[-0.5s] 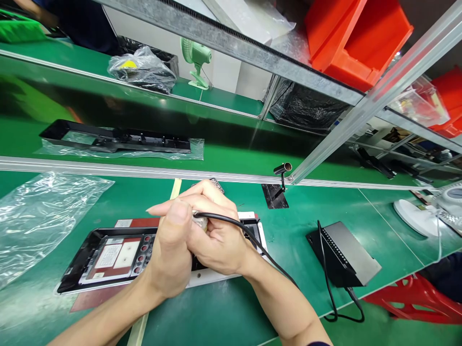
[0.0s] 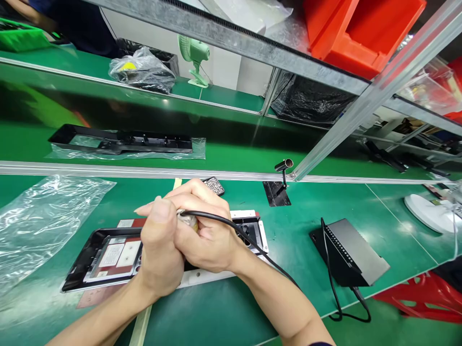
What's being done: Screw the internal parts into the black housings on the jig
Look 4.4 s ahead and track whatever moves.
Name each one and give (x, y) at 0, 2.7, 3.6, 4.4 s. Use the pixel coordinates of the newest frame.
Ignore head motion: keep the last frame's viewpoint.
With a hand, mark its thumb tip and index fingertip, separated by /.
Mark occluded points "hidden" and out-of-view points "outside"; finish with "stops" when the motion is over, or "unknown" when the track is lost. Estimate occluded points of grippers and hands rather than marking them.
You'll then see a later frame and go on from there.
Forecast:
left hand: (179, 196)/(216, 224) (184, 195)/(218, 224) (183, 194)/(223, 221) (183, 199)/(216, 238)

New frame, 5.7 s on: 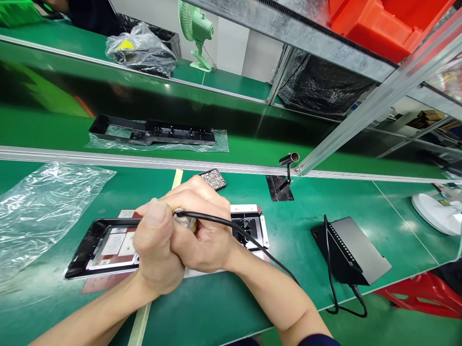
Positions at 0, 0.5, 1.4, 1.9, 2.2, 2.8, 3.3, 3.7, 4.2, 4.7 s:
left hand: (180, 202)/(218, 227) (180, 202)/(215, 229) (183, 199)/(222, 220) (179, 202)/(220, 222) (179, 200)/(214, 231) (180, 202)/(206, 239) (181, 201)/(216, 226) (178, 202)/(217, 225) (182, 198)/(220, 226) (180, 201)/(211, 236)
right hand: (142, 225)/(129, 214) (140, 226)/(129, 214) (141, 226)/(130, 214) (137, 225)/(134, 217) (138, 225)/(133, 216) (136, 227)/(130, 215) (137, 225)/(130, 216) (140, 226)/(129, 214) (156, 218)/(135, 214) (159, 218)/(135, 216)

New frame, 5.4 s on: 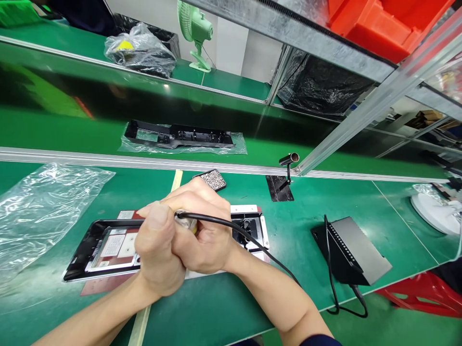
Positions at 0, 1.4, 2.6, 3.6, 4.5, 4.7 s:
yellow-handled corded tool: (188, 224) (196, 224) (175, 240) (178, 248) (168, 252) (167, 252)
left hand: (181, 202)/(211, 246) (183, 206)/(218, 224) (182, 234)/(180, 237) (183, 233)/(178, 243) stops
right hand: (159, 218)/(142, 225) (159, 224)/(139, 219) (189, 205)/(177, 235) (194, 209)/(180, 243) (185, 215)/(167, 248) (183, 216)/(167, 248)

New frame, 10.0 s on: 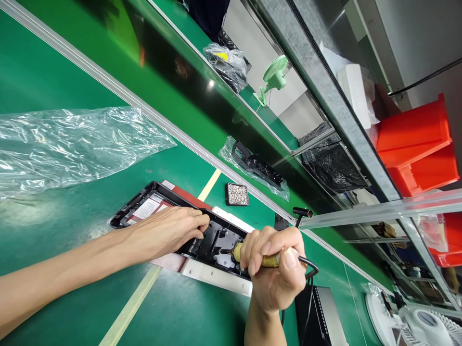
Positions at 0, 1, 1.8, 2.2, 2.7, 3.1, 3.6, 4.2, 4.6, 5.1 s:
yellow-handled corded tool: (261, 259) (265, 256) (278, 238) (275, 232) (274, 231) (270, 230) (271, 228) (272, 226) (269, 228) (276, 223)
left hand: (200, 229)/(195, 235) (199, 229)/(194, 234) (200, 228)/(192, 235) (201, 230)/(191, 235) (199, 229)/(192, 236) (199, 227)/(190, 235) (200, 227)/(191, 236) (200, 228)/(190, 236) (217, 224)/(204, 227) (309, 209)/(277, 222)
right hand: (283, 245)/(267, 260) (287, 243)/(271, 258) (314, 221)/(297, 232) (307, 214)/(290, 224) (302, 213)/(287, 223) (295, 209)/(280, 224) (286, 205)/(270, 220) (283, 202)/(268, 217) (285, 203)/(265, 218) (283, 202)/(262, 213)

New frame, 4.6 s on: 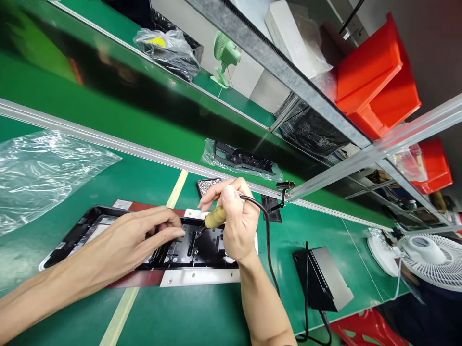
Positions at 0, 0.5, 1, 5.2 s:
yellow-handled corded tool: (218, 217) (226, 210) (229, 205) hidden
left hand: (183, 227)/(176, 233) (239, 186)/(238, 207) (259, 180)/(243, 198) unknown

